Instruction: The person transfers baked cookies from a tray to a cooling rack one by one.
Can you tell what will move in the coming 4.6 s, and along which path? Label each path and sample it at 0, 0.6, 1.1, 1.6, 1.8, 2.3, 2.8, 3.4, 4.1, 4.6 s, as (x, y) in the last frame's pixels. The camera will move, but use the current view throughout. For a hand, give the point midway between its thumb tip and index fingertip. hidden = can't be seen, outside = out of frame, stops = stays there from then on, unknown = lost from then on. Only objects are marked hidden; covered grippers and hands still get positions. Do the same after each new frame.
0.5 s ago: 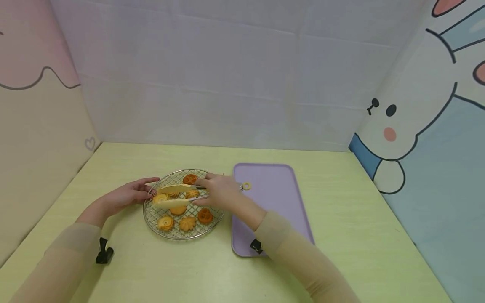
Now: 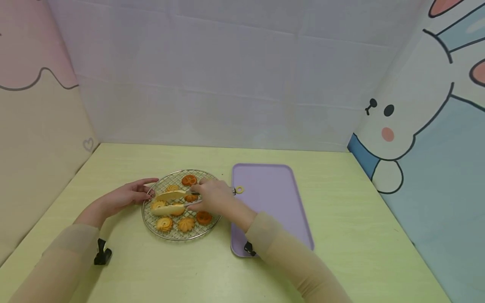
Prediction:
metal tongs with yellow tips: (190, 199) (190, 197) (200, 187) (225, 176) (236, 173) (269, 166) (299, 162) (318, 163) (331, 173) hidden
right hand: (188, 200) (189, 197) (199, 189) (224, 179) (235, 176) (267, 169) (297, 165) (317, 166) (331, 173) unknown

